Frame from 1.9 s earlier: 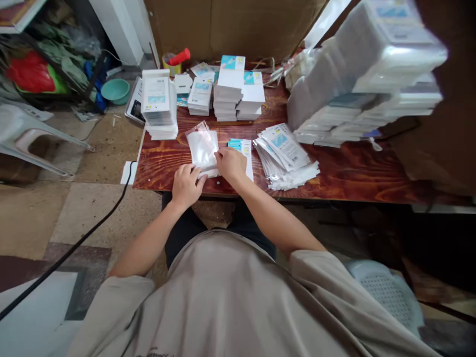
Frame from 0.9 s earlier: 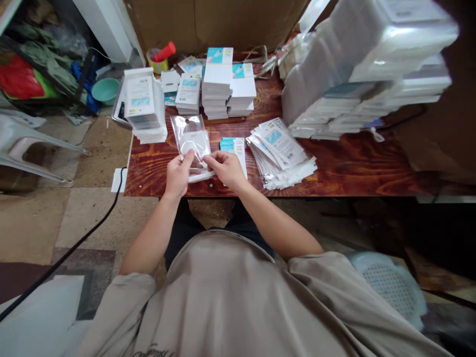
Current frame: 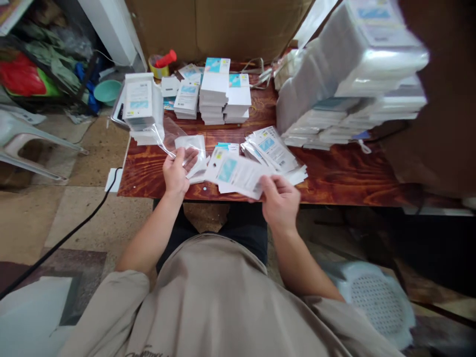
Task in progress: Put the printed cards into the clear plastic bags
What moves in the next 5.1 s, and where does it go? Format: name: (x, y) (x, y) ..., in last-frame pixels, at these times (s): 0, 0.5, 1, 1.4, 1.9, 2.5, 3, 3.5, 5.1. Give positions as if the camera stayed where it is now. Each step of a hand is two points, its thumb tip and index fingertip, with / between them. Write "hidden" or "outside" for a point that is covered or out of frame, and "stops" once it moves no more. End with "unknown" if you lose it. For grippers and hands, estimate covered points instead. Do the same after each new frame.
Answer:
clear plastic bag: (171, 141) (182, 144) (221, 160) (274, 149) (277, 151) (277, 151) (277, 151) (277, 151) hidden
printed card: (237, 173) (213, 171) (220, 161) (274, 149) (277, 150) (277, 150) (277, 150) (277, 150) hidden
clear plastic bag: hidden hidden hidden (190, 158) (189, 157) (179, 141) (181, 151) (181, 152) (276, 151)
printed card: hidden hidden hidden (228, 171) (227, 170) (243, 158) (223, 185) (224, 178) (276, 150)
left hand: (184, 145)/(184, 150) (201, 158)/(197, 159) (229, 180)/(223, 180) (185, 165)/(177, 163) (189, 165)/(176, 158) (182, 158)/(175, 148) (196, 147)/(192, 156) (200, 148)/(193, 156) unknown
right hand: (263, 174)/(258, 181) (234, 179)/(233, 187) (241, 170)/(242, 160) (286, 157)/(290, 151) (233, 189)/(234, 190) (254, 173)/(251, 170) (242, 185)/(243, 194) (243, 180)/(241, 187) (232, 188)/(232, 177)

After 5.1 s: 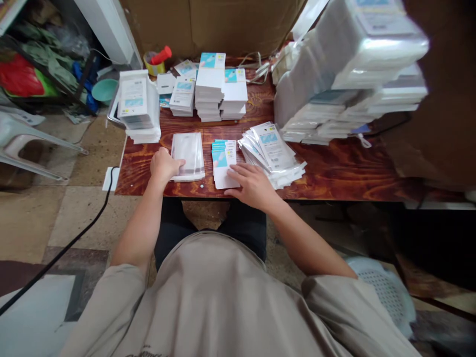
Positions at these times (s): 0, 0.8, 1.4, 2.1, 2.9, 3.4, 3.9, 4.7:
clear plastic bag: hidden (172, 133) (179, 149) (178, 144) (269, 145) stops
printed card: (225, 168) (225, 165) (217, 175) (199, 171) (269, 144) stops
clear plastic bag: hidden hidden hidden hidden (188, 155) (187, 155) (176, 139) (184, 152)
printed card: hidden hidden hidden hidden (228, 164) (226, 162) (235, 159) (199, 134)
right hand: (230, 186)/(230, 175) (234, 180)/(229, 177) (232, 177)/(231, 187) (204, 183)/(207, 189) (284, 148)/(287, 158) (227, 183)/(226, 182) (243, 170)/(238, 168) (211, 140)/(208, 137)

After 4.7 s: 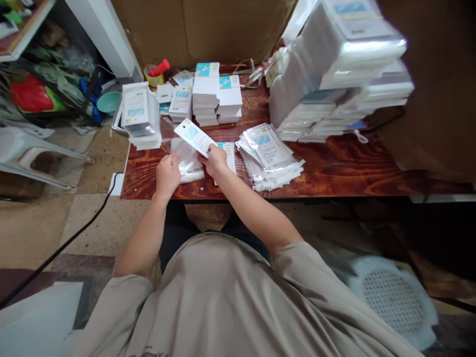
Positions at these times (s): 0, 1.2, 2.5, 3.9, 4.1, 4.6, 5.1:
clear plastic bag: (183, 156) (186, 150) (267, 145) (267, 145) (267, 145) (267, 145) hidden
printed card: (196, 138) (202, 166) (267, 144) (267, 144) (267, 144) (267, 144) hidden
clear plastic bag: hidden hidden (183, 153) (185, 152) (184, 148) (202, 157) (266, 146)
printed card: hidden hidden (223, 164) (229, 169) (222, 165) (203, 158) (266, 145)
left hand: (176, 153)/(181, 160) (201, 162)/(200, 160) (181, 155)/(177, 154) (193, 147)/(190, 155) (199, 151)/(194, 155) (219, 172)/(218, 174) (184, 164)/(171, 159)
right hand: (209, 143)/(206, 141) (214, 184)/(217, 180) (226, 183)/(225, 182) (243, 168)/(246, 177) (237, 166)/(237, 174) (215, 175)/(227, 170) (276, 152)/(288, 150)

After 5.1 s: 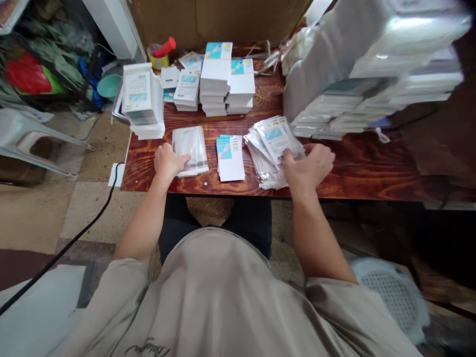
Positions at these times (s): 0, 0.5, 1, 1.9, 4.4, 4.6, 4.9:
clear plastic bag: (190, 150) (188, 150) (182, 145) (186, 135) (282, 143) stops
printed card: (231, 160) (230, 160) (230, 157) (221, 159) (282, 142) stops
left hand: (188, 157)/(175, 151) (184, 159)/(173, 153) (184, 147)/(177, 147) (199, 144)/(193, 151) (187, 152)/(173, 142) (187, 161)/(173, 151) (186, 165)/(176, 155)
right hand: (288, 149)/(302, 148) (231, 180)/(231, 180) (236, 174)/(232, 175) (237, 162)/(235, 170) (228, 181)/(228, 175) (230, 178)/(230, 178) (227, 180)/(228, 182)

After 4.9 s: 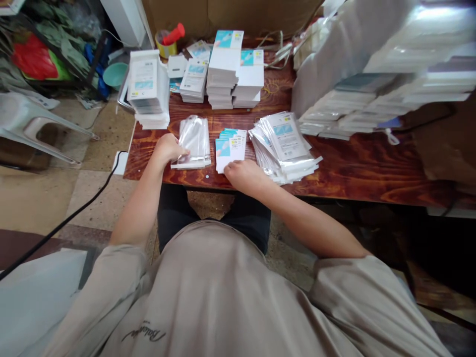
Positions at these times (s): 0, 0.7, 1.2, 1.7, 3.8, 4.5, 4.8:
clear plastic bag: (190, 142) (187, 136) (189, 125) (191, 135) (286, 134) stops
printed card: (229, 154) (230, 153) (240, 143) (228, 140) (286, 133) stops
printed card: hidden hidden hidden hidden (230, 152) (245, 143) (218, 162)
left hand: (188, 157)/(179, 146) (176, 137)/(176, 138) (185, 137)/(185, 136) (172, 127)/(175, 131) unknown
right hand: (229, 173)/(229, 176) (232, 174)/(233, 178) (260, 149)/(256, 159) (243, 144)/(243, 155) (225, 175)/(227, 169) (252, 152)/(248, 154) (232, 162)/(234, 163)

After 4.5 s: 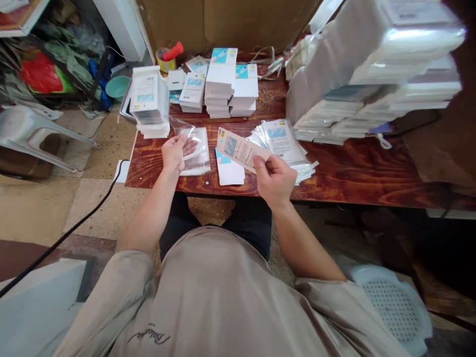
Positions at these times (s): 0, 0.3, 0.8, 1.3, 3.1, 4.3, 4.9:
clear plastic bag: (184, 137) (187, 134) (187, 135) (192, 140) (279, 138) (279, 138) hidden
printed card: (242, 151) (217, 169) (223, 163) (213, 157) (279, 137) (279, 137) hidden
clear plastic bag: hidden hidden hidden hidden hidden (216, 147) (280, 139)
printed card: hidden hidden hidden hidden (230, 162) (215, 147) (280, 138)
left hand: (187, 132)/(185, 137) (189, 132)/(188, 140) (194, 135)/(192, 146) (207, 153)/(202, 152) unknown
right hand: (249, 159)/(246, 161) (230, 169)/(233, 170) (235, 164)/(238, 166) (224, 177)/(229, 175) (238, 176)/(236, 180) (229, 165)/(237, 148) (273, 154)/(287, 143)

